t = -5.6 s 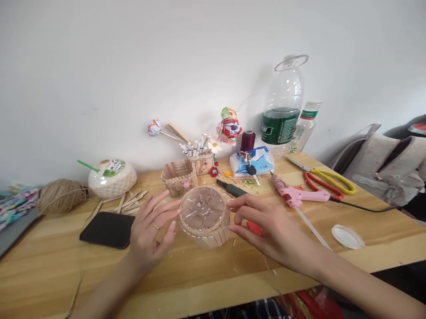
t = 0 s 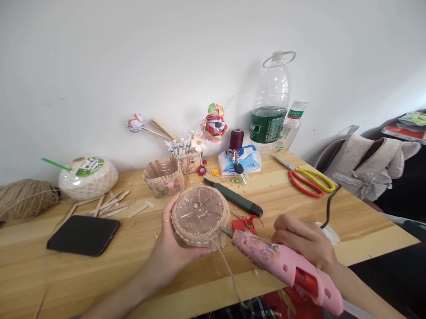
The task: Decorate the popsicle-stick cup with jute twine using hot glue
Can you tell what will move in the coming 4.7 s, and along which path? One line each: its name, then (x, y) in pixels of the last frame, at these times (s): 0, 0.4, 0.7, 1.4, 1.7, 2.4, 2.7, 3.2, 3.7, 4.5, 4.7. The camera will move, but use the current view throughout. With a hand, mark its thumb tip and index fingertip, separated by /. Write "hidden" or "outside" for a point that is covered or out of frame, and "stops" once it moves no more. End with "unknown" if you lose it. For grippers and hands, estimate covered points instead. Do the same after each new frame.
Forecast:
round popsicle-stick cup: (201, 219) (200, 220) (199, 220) (194, 213) (192, 213) stops
pink hot glue gun: (285, 266) (284, 249) (281, 241) (276, 190) stops
loose strand of jute twine: (230, 271) (230, 271) (230, 271) (230, 271) (230, 271) (215, 211) (216, 214) (218, 211) (219, 205) (215, 195) (213, 196)
left hand: (209, 245)/(178, 196) (209, 246)/(178, 196) (208, 245)/(178, 197) (196, 239)/(171, 186) (183, 236)/(168, 194) (185, 233)/(189, 227) (186, 233)/(188, 227) (183, 231)/(188, 228) (180, 233)/(188, 231) stops
right hand: (279, 234)/(280, 253) (278, 226)/(280, 243) (280, 220)/(281, 239) (280, 191)/(279, 181) (285, 197)/(278, 189) (220, 210)/(222, 224) (219, 210)/(225, 224) (223, 210)/(226, 222) (224, 199)/(227, 208) (216, 194)/(221, 197) (214, 193)/(218, 198)

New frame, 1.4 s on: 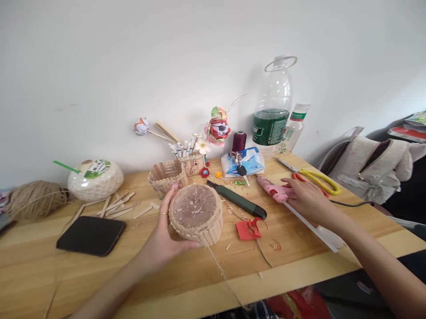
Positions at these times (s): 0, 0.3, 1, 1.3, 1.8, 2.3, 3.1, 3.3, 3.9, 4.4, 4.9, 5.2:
round popsicle-stick cup: (196, 214) (195, 214) (192, 214) (190, 214) (192, 214) (193, 214) (193, 213) (193, 213) (192, 215) (191, 222) (188, 225) (186, 225)
loose strand of jute twine: (220, 269) (220, 269) (220, 212) (221, 216) (223, 213) (223, 207) (218, 197) (216, 199) (212, 218) (203, 233) (199, 233) (211, 269)
left hand: (199, 240)/(174, 189) (186, 237)/(171, 196) (189, 234)/(193, 228) (189, 234)/(192, 229) (187, 233)/(191, 229) (184, 234)/(192, 233) (183, 234)/(190, 236) (183, 234)/(190, 235) (154, 213)/(169, 218) (210, 259)/(198, 203) (192, 240)/(206, 214) (187, 253)/(193, 225)
right hand: (282, 193)/(281, 183) (287, 199)/(279, 191) (223, 212)/(225, 225) (221, 212)/(228, 226) (226, 212)/(229, 224) (226, 201)/(229, 209) (219, 197)/(224, 199) (217, 195)/(221, 200) (213, 217)/(222, 225) (206, 227)/(216, 237) (204, 226)/(212, 233) (247, 222)/(246, 230)

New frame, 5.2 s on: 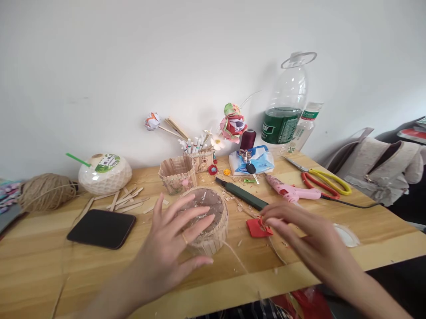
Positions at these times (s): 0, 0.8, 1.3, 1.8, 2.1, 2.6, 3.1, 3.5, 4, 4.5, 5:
pink hot glue gun: (289, 191) (287, 193) (289, 214) (295, 262) (285, 267) (277, 268) (271, 262) (274, 260) (281, 256) (285, 248) (283, 237)
left hand: (205, 248)/(213, 221) (209, 248)/(186, 195) (225, 243)/(237, 236) (198, 255)/(214, 261) (199, 259)/(216, 262) (200, 253)/(216, 253) (213, 245)/(181, 191) (213, 244)/(184, 192) (212, 243)/(185, 193) (212, 242)/(186, 194) (208, 243)/(184, 195)
right hand: (269, 220)/(266, 227) (300, 194)/(294, 188) unknown

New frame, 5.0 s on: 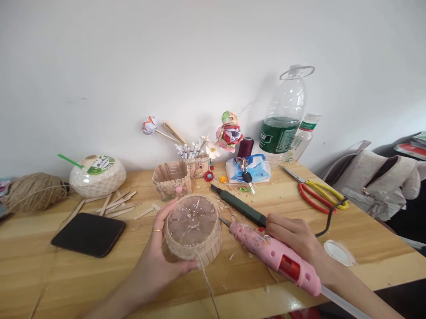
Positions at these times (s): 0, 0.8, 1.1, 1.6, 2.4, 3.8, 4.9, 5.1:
round popsicle-stick cup: (193, 230) (195, 234) (194, 232) (195, 230) (193, 230) (188, 229) (187, 222) (185, 223)
pink hot glue gun: (274, 254) (286, 201) (283, 200) (286, 201) stops
loose strand of jute twine: (209, 288) (209, 288) (209, 288) (215, 278) (228, 232) (213, 231) (204, 227) (204, 231)
left hand: (197, 256)/(175, 203) (197, 265)/(181, 206) (197, 260)/(182, 206) (192, 255)/(204, 240) (192, 254)/(200, 243) (158, 241)/(167, 246) (188, 231)/(191, 226) (186, 236)/(189, 229)
right hand: (266, 245)/(281, 253) (294, 204)/(292, 198) (294, 200)/(293, 190) (225, 290)/(228, 304) (231, 228)/(235, 240) (212, 232)/(202, 210) (206, 226)/(203, 215) (209, 234)/(203, 218)

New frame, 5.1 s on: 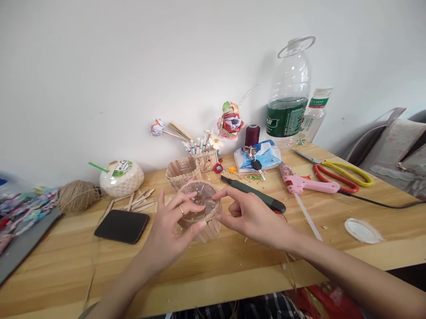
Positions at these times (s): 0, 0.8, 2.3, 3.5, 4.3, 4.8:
round popsicle-stick cup: (198, 210) (195, 218) (193, 215) (198, 216) (216, 224) (217, 223)
pink hot glue gun: (299, 183) (299, 183) (299, 183) (298, 178) (328, 274) (302, 288)
loose strand of jute twine: (216, 215) (255, 287) stops
left hand: (201, 221)/(203, 215) (189, 225)/(194, 206) (197, 226)/(205, 218) (210, 238)/(183, 192) (227, 252)/(194, 205) (226, 250)/(197, 207)
right hand: (221, 218)/(214, 205) (236, 219)/(229, 204) (223, 206)/(226, 217) (306, 186)/(304, 177) (310, 278)/(283, 263) (299, 287)/(286, 274)

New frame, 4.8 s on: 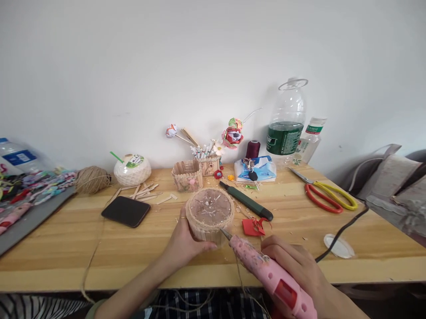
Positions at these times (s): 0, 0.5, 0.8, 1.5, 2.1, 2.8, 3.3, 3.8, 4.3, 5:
round popsicle-stick cup: (210, 217) (210, 216) (210, 216) (210, 217) (209, 218) (209, 211) (209, 211) (207, 211) (207, 211) (194, 207)
pink hot glue gun: (272, 275) (267, 272) (270, 271) (278, 267) (292, 201) (285, 199) stops
loose strand of jute twine: (239, 273) (239, 273) (239, 273) (239, 273) (239, 273) (239, 273) (227, 232) (231, 217) (230, 206) (209, 210)
left hand: (214, 243)/(194, 204) (214, 243)/(195, 203) (215, 243)/(195, 205) (214, 243)/(194, 205) (209, 244)/(197, 202) (183, 223)/(186, 204) (201, 223)/(211, 216) (198, 221)/(206, 222) (199, 220)/(204, 223) (182, 219)/(176, 191)
right hand: (269, 273)/(261, 264) (268, 264)/(261, 264) (270, 268)/(266, 268) (277, 261)/(278, 263) (294, 209)/(297, 204) (289, 209)/(283, 202) (234, 232)/(239, 249) (240, 214)/(243, 229) (232, 206)/(230, 192) (209, 209)/(208, 195)

